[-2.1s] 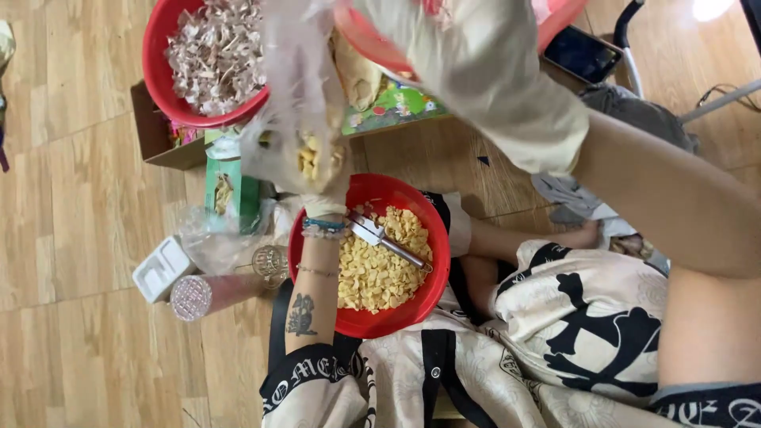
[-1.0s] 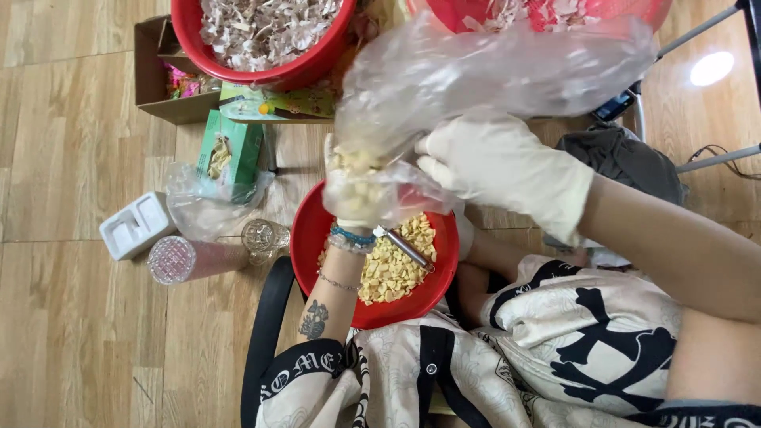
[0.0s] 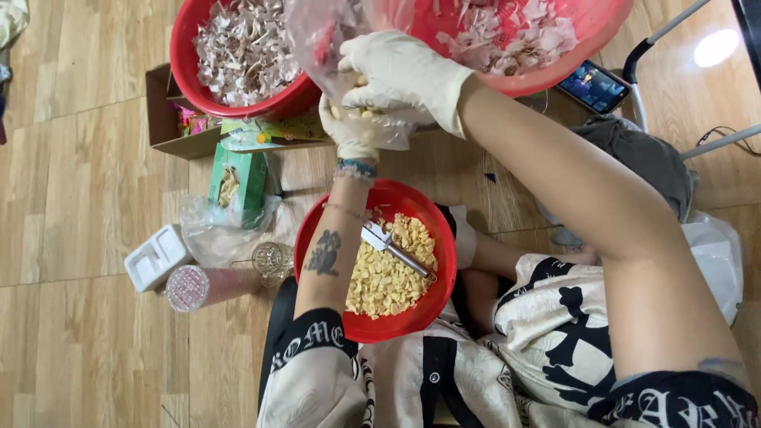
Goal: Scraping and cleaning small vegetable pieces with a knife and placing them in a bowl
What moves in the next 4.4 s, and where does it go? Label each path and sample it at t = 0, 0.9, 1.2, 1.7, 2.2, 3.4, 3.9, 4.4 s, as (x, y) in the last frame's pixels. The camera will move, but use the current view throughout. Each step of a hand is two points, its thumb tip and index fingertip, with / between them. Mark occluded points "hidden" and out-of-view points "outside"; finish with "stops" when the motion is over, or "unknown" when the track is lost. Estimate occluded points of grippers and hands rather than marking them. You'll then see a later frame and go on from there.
clear plastic bag of peeled garlic: (351, 65) (360, 93) (360, 94) (367, 85) (359, 122) stops
metal slotted peeler knife: (392, 248) (392, 248) (392, 248) (392, 248) (392, 248) (389, 265) (378, 258) (358, 274)
handful of peeled garlic cloves: hidden hidden hidden hidden (324, 196) (318, 252) (341, 250) (344, 254)
left hand: (324, 96)/(342, 79) (378, 140)/(374, 123) (371, 138)/(351, 127) (375, 121)/(365, 116) (338, 182)/(340, 163) (317, 242)/(321, 240) (348, 251)/(348, 244) (359, 267)/(354, 255)
right hand: (347, 99)/(345, 76) (398, 125)/(394, 117) (393, 136)/(392, 131) (550, 225)/(524, 183) (733, 411)/(721, 356) (390, 280)/(390, 258) (378, 284)/(383, 265) (370, 293)/(365, 275)

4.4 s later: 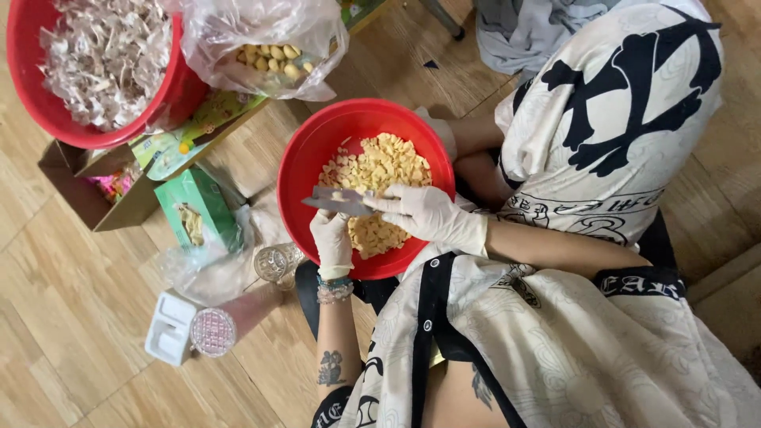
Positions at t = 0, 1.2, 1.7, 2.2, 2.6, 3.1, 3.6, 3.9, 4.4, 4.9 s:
metal slotted peeler knife: (360, 204) (368, 183) (359, 198) (369, 185) (360, 195) (359, 197) (372, 179) (359, 205) (354, 198) (353, 206)
handful of peeled garlic cloves: (337, 200) (346, 192) (337, 205) (344, 197) (341, 205) (339, 206) (360, 216) (340, 210) (343, 208) (335, 211)
left hand: (358, 202)/(347, 195) (348, 197)/(340, 181) (352, 200)/(346, 186) (348, 198)/(350, 190) (353, 200)/(348, 195) (352, 206)/(346, 204) (369, 218)/(364, 212) (354, 204)/(346, 199) (360, 207)/(353, 208) (354, 208)/(347, 204)
right hand: (382, 215)/(367, 202) (392, 199)/(382, 173) (385, 212)/(374, 179) (388, 207)/(389, 186) (385, 218)/(368, 195) (384, 214)/(368, 190) (387, 196)/(373, 172) (382, 219)/(370, 202) (378, 211)/(364, 193) (379, 219)/(363, 202)

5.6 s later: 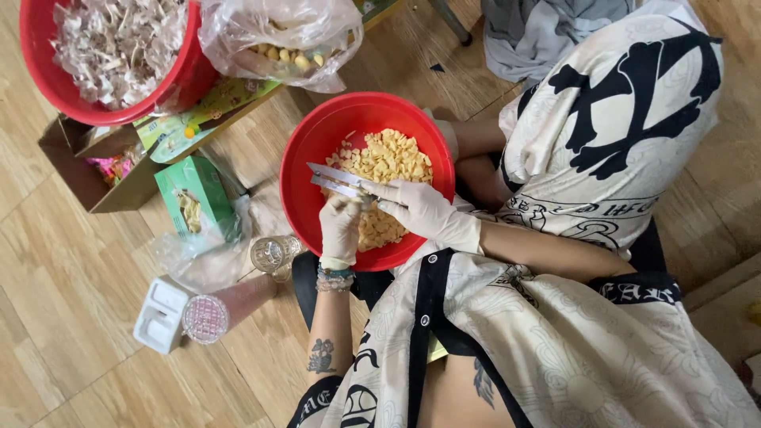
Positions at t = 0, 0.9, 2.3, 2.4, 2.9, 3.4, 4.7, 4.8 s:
metal slotted peeler knife: (356, 187) (362, 188) (365, 171) (364, 182) (358, 201) (367, 167) (361, 193) (360, 192)
handful of peeled garlic cloves: (344, 196) (343, 197) (355, 198) (349, 198) (336, 207) (368, 201) (343, 199) (343, 199)
left hand: (365, 200)/(357, 198) (366, 199)/(353, 197) (369, 202)/(361, 199) (356, 197)/(352, 196) (352, 197)/(341, 195) (383, 207)/(375, 198) (358, 201)/(348, 188) (357, 200)/(346, 188)
right hand: (375, 205)/(365, 189) (381, 206)/(374, 190) (389, 192)/(377, 174) (381, 198)/(367, 180) (381, 213)/(364, 195) (387, 188)/(377, 167) (386, 207)/(375, 194) (384, 208)/(374, 195)

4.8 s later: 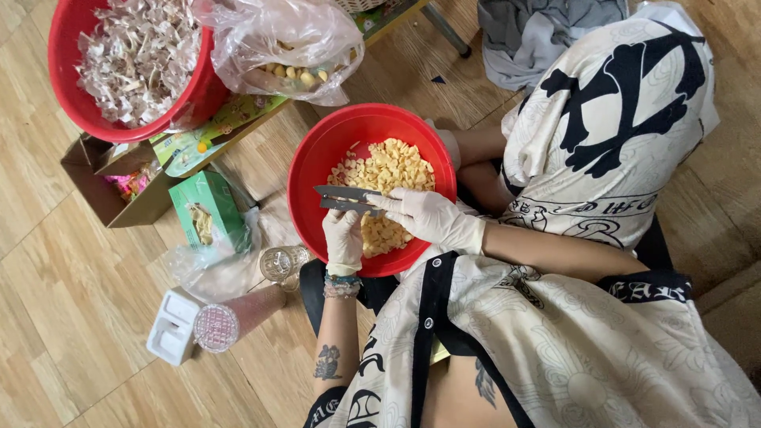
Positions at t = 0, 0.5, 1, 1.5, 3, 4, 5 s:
metal slotted peeler knife: (363, 200) (364, 200) (363, 199) (367, 199) (368, 198) (376, 186) (372, 197)
handful of peeled garlic cloves: (346, 208) (349, 207) (350, 205) (348, 203) (347, 205) (360, 201) (352, 201)
left hand: (360, 208)/(350, 197) (361, 206)/(350, 198) (359, 206)/(350, 202) (355, 202)/(349, 200) (356, 202)/(353, 192) (363, 195)/(369, 202) (359, 200)/(354, 190)
right hand: (386, 215)/(375, 203) (383, 215)/(373, 201) (383, 214)/(373, 199) (386, 214)/(378, 198) (390, 210)/(377, 196) (391, 203)/(382, 186) (391, 211)/(383, 197)

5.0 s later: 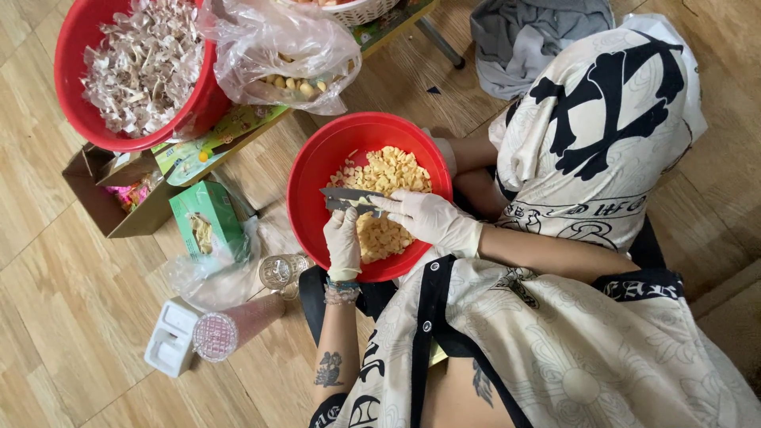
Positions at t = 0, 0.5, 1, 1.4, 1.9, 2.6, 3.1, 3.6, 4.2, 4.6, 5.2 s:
metal slotted peeler knife: (369, 203) (368, 204) (377, 183) (371, 195) (371, 202) (372, 200) (371, 195) (367, 199) (365, 203) (367, 201) (373, 189)
handful of peeled garlic cloves: (350, 208) (351, 209) (371, 206) (352, 206) (351, 207) (351, 205) (356, 205) (350, 211) (349, 214) (350, 210) (359, 203)
left hand: (356, 207)/(351, 198) (357, 206)/(356, 210) (374, 206)/(376, 205) (345, 202)/(345, 188) (358, 202)/(355, 195) (362, 202)/(360, 197) (372, 204)/(367, 198) (369, 206)/(354, 189) (364, 208)/(357, 199) (363, 204)/(362, 203) (365, 204)/(363, 201)
right hand: (387, 218)/(380, 203) (388, 219)/(375, 203) (393, 202)/(384, 182) (388, 210)/(378, 194) (387, 215)/(375, 202) (387, 214)/(375, 198) (390, 210)/(379, 192) (388, 214)/(375, 198) (383, 218)/(370, 203) (388, 215)/(374, 199) (393, 208)/(382, 189)

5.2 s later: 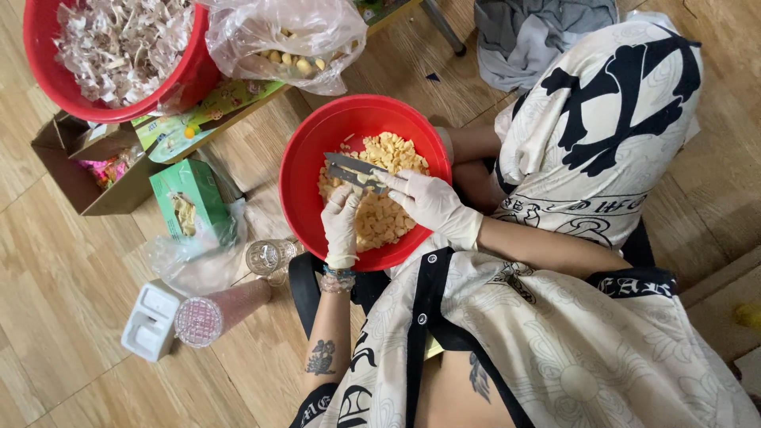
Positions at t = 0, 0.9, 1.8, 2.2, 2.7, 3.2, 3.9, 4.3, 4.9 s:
metal slotted peeler knife: (370, 176) (369, 186) (367, 187) (367, 183) (364, 189) (361, 187) (361, 193) (375, 160) (382, 154)
handful of peeled garlic cloves: (353, 189) (347, 196) (345, 195) (348, 193) (338, 195) hidden hidden hidden hidden
left hand: (360, 190)/(358, 187) (352, 192)/(348, 178) (354, 189)/(354, 189) (356, 191)/(357, 197) (345, 186)/(346, 178) (373, 192)/(357, 175) (383, 199)/(375, 185) (375, 194)/(373, 189) (370, 197)/(367, 191)
right hand: (389, 196)/(379, 176) (387, 202)/(375, 184) (383, 204)/(372, 185) (383, 201)/(375, 185) (387, 200)/(373, 190) (387, 202)/(373, 189) (385, 205)/(370, 189) (392, 184)/(385, 158) (400, 180)/(392, 152)

